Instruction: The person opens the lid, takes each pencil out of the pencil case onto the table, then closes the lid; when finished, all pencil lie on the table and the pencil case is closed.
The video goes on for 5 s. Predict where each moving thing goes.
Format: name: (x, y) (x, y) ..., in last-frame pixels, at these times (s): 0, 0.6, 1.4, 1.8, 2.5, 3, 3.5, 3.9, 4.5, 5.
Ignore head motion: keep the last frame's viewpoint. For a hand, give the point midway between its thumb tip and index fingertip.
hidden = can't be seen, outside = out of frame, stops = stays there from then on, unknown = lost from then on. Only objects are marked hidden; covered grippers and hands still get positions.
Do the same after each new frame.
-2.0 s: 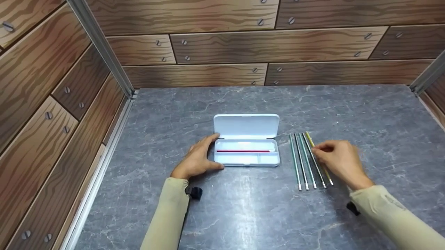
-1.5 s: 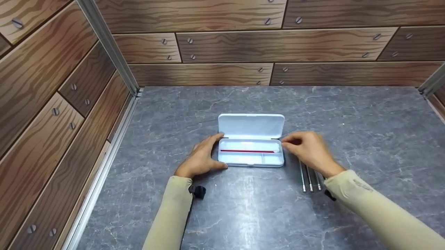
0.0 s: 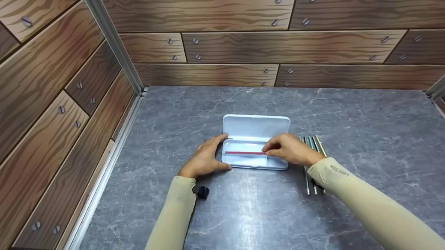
red pencil: (253, 153) (254, 152) (265, 152) (285, 154) (324, 155) (342, 154) (340, 161) (337, 160) (338, 160) (330, 147)
right hand: (269, 157) (271, 157) (283, 160) (301, 164) (335, 167) (348, 165) (342, 172) (338, 174) (338, 172) (323, 156)

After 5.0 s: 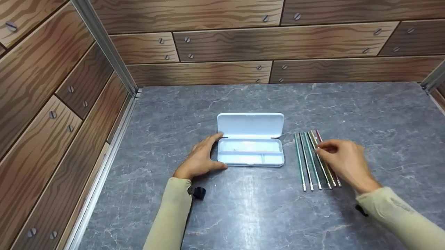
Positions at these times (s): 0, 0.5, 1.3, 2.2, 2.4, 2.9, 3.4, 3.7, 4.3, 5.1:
red pencil: hidden hidden hidden (248, 151) (248, 151) (246, 150) (254, 143) (269, 144) (308, 148) (348, 148)
right hand: (319, 151) (285, 143) (265, 151) (264, 155) (264, 155) (262, 154) (271, 150) (284, 151) (320, 157) (356, 158)

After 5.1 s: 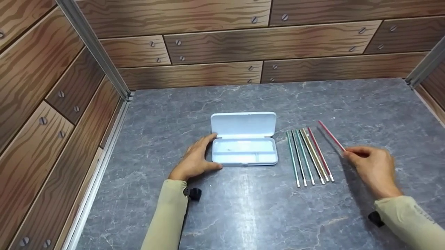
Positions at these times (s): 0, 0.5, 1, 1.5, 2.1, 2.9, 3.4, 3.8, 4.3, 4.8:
light blue pencil case lid: (243, 124) (243, 124) (243, 124) (243, 124) (243, 124) (244, 125) (244, 130) (245, 145) (244, 148) (245, 149)
red pencil: (339, 144) (331, 153) (328, 153) (327, 153) (325, 149) (323, 144) stops
right hand: (347, 153) (336, 162) (333, 162) (332, 160) (303, 134) (280, 118) (280, 126) (275, 141) (274, 147) (273, 150)

